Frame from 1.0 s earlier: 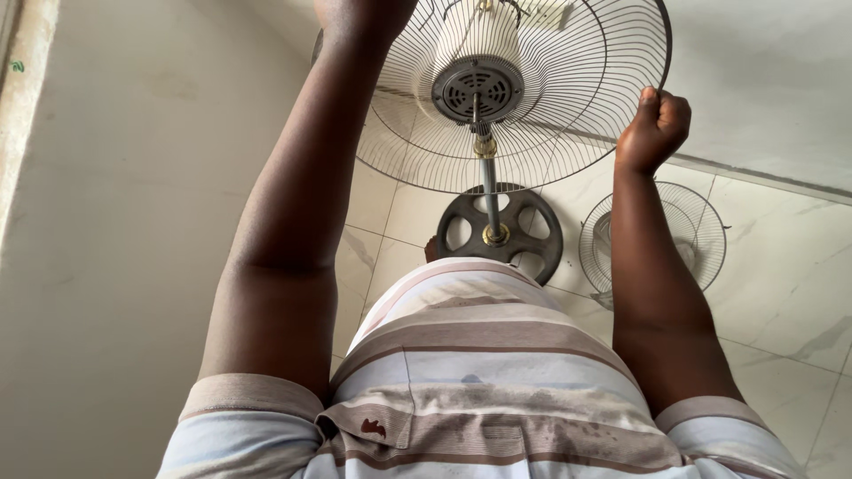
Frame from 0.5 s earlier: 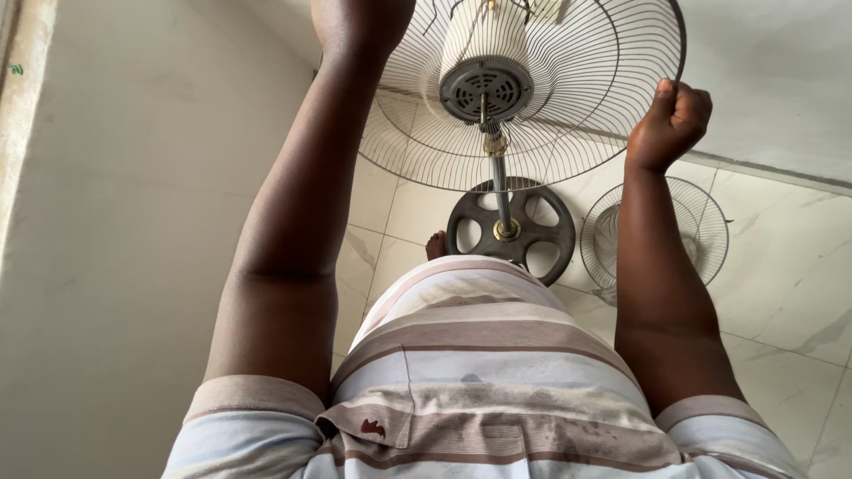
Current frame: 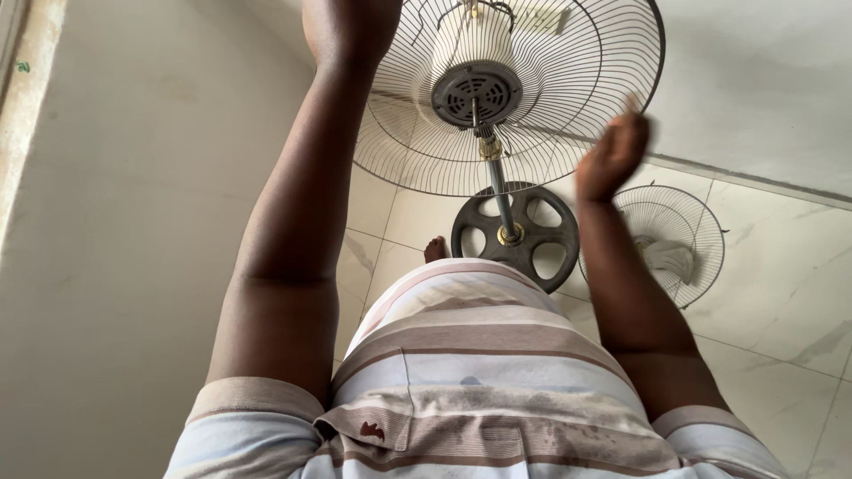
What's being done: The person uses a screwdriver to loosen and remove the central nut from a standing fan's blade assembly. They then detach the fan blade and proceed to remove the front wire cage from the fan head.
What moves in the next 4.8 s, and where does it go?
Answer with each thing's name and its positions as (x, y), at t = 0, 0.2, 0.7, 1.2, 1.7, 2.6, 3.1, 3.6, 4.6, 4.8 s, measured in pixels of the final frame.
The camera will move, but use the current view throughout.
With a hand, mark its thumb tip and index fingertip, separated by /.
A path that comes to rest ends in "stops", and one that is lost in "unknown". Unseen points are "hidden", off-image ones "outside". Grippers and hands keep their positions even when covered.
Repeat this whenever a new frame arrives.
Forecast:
large black-rimmed wire fan cage: (487, 69) (497, 72) (503, 78) (502, 75) (502, 76) (503, 88) (503, 91) (525, 103) (562, 123) (570, 126)
long metal screwdriver: hidden hidden hidden hidden hidden (436, 16) (436, 22) (460, 56) (545, 115) (547, 116)
left hand: outside/(390, 14) outside/(394, 17) outside/(397, 23) outside/(398, 27) outside/(398, 28) (437, 13)/(413, 18) (426, 27)/(413, 31) (434, 61)/(430, 68) (491, 106)/(486, 100) (498, 116)/(485, 101)
right hand: (614, 116)/(628, 93) (542, 119)/(554, 111) (523, 105)/(528, 103) (521, 100)/(526, 102) (521, 99)/(523, 101) (522, 113)/(527, 115) (522, 118)/(527, 118) (535, 130)/(542, 128) (553, 144)/(561, 140) (558, 148)/(568, 146)

